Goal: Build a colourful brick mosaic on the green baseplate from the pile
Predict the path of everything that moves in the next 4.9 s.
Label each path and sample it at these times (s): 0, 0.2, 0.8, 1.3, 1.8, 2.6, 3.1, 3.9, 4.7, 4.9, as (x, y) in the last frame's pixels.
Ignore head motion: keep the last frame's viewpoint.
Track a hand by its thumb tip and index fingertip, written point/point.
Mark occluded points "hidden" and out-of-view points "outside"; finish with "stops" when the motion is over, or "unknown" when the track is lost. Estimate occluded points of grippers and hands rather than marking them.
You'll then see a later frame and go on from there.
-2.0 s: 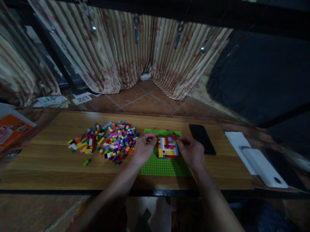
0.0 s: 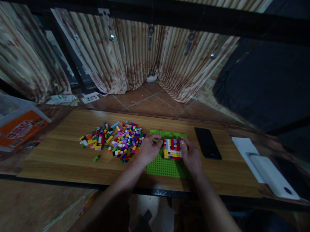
small magenta brick: hidden hidden hidden hidden hidden hidden (114, 138) hidden (129, 133) (137, 132)
left hand: (161, 141)/(162, 139) (155, 135)/(156, 133) (120, 123)/(119, 121) (113, 124)/(111, 122) (97, 123)/(95, 121) (98, 138)/(101, 135) (111, 141)/(118, 139) (120, 137)/(126, 138) (130, 135)/(134, 134) (137, 134)/(140, 135)
right hand: (184, 141)/(180, 138) (199, 137)/(192, 135) (146, 154)/(142, 152) (138, 153)/(136, 150) (134, 154)/(132, 152) (142, 148)/(143, 145) (143, 147)/(143, 144) (136, 141)/(137, 140) (188, 140)/(188, 140) (187, 143)/(187, 143)

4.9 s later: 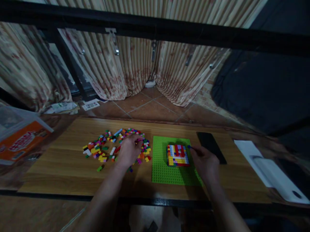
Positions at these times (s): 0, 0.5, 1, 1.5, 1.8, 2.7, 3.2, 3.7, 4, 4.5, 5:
small magenta brick: (140, 139) (148, 141) (149, 141) (152, 141) (157, 143) (168, 150) (187, 146) (186, 147) stops
small blue brick: (189, 147) (186, 148) (185, 146) (183, 146) stops
left hand: (140, 141)/(144, 142) (149, 142)/(153, 144) (150, 142)/(153, 143) (153, 143)/(156, 144) (158, 145)/(161, 145) (168, 151)/(169, 147) (162, 146)/(164, 145) (163, 148)/(164, 146) (162, 147)/(164, 147) (162, 148)/(164, 147) (139, 135)/(140, 133)
right hand: (191, 149)/(191, 148) (187, 148)/(184, 150) (186, 143)/(184, 146) (185, 143)/(182, 147) (185, 144)/(182, 146) (170, 153)/(166, 150) (191, 146)/(190, 147) (188, 147)/(186, 149) (186, 146)/(185, 148) (185, 146)/(184, 149) (197, 142)/(192, 146)

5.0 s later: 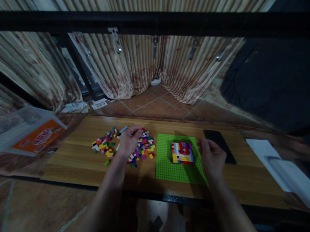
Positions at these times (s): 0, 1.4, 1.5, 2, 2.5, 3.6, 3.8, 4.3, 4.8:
small green brick: hidden hidden (143, 146) (154, 145) (170, 152) (177, 140) (178, 140) (177, 141) hidden
left hand: (144, 132)/(144, 130) (140, 151)/(144, 151) (142, 149)/(144, 149) (154, 146)/(157, 145) (169, 153)/(171, 149) (175, 147)/(178, 137) (175, 148)/(178, 137) (174, 148)/(178, 138) (171, 148)/(174, 136)
right hand: (203, 140)/(198, 144) (158, 162)/(155, 162) (158, 161)/(155, 162) (163, 157)/(158, 156) (175, 153)/(171, 152) (181, 143)/(177, 142) (180, 141)/(177, 142) stops

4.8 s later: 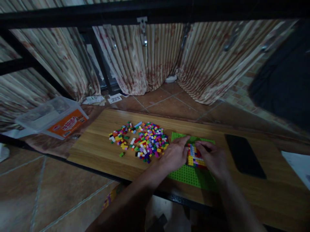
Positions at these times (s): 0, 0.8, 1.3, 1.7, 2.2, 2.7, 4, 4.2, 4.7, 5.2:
small lime brick: hidden hidden hidden (154, 138) (172, 144) (194, 144) (194, 145) hidden hidden hidden
left hand: (187, 148)/(191, 136) (147, 126)/(149, 120) (144, 127)/(145, 121) (149, 131)/(152, 128) (172, 143)/(173, 145) (183, 147)/(187, 145) (193, 158)/(196, 148) (193, 159)/(196, 149) (159, 126)/(160, 123) (139, 119)/(139, 118)
right hand: (197, 143)/(195, 143) (163, 151)/(160, 149) (147, 144)/(148, 139) (155, 140)/(153, 138) (173, 146)/(171, 144) (197, 146)/(195, 145) (196, 143)/(195, 142) (196, 144)/(195, 142) (175, 152)/(171, 150) (165, 151)/(162, 147)

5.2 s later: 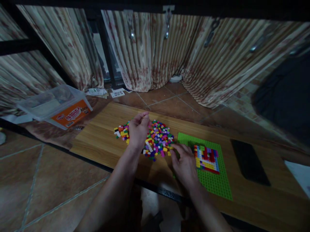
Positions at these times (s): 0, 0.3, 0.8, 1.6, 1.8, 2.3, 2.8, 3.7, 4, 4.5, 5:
small green brick: hidden hidden hidden hidden (152, 139) (193, 144) (196, 144) (203, 149) (201, 148) (201, 145) (199, 145)
small pale blue brick: hidden hidden hidden hidden hidden hidden (199, 146) (232, 142) stops
left hand: (150, 115)/(150, 114) (142, 113)/(142, 113) (125, 112)/(125, 111) (118, 112)/(120, 111) (127, 112)/(128, 112) (192, 145)/(192, 143) (196, 147)/(197, 147) (202, 150)/(206, 149) (200, 150)/(204, 148) (200, 148)/(202, 143) (198, 146)/(200, 143)
right hand: (173, 150)/(169, 146) (165, 150)/(162, 143) (166, 147)/(160, 145) (141, 145)/(141, 145) (153, 143)/(152, 140) (195, 146)/(192, 140) (199, 147)/(195, 144) (230, 142)/(229, 143) stops

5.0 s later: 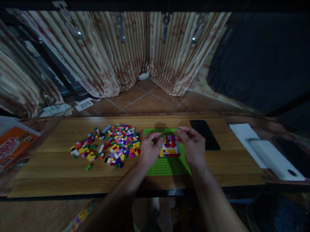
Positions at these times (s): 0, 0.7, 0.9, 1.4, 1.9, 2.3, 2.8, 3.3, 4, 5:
left hand: (161, 138)/(161, 135) (161, 139)/(163, 136) (158, 137)/(162, 134) (155, 143)/(160, 136) (108, 137)/(114, 133) (93, 150)/(98, 148) (86, 150)/(91, 147) (88, 144)/(93, 144) (98, 143)/(104, 143) (109, 141)/(113, 141)
right hand: (177, 130)/(179, 129) (173, 133)/(175, 132) (173, 135)/(174, 133) (153, 145)/(151, 146) (133, 150)/(130, 149) (136, 148)/(133, 146) (136, 146)/(133, 145) (134, 147)/(132, 146) (134, 148)/(131, 147) (131, 151)/(126, 148)

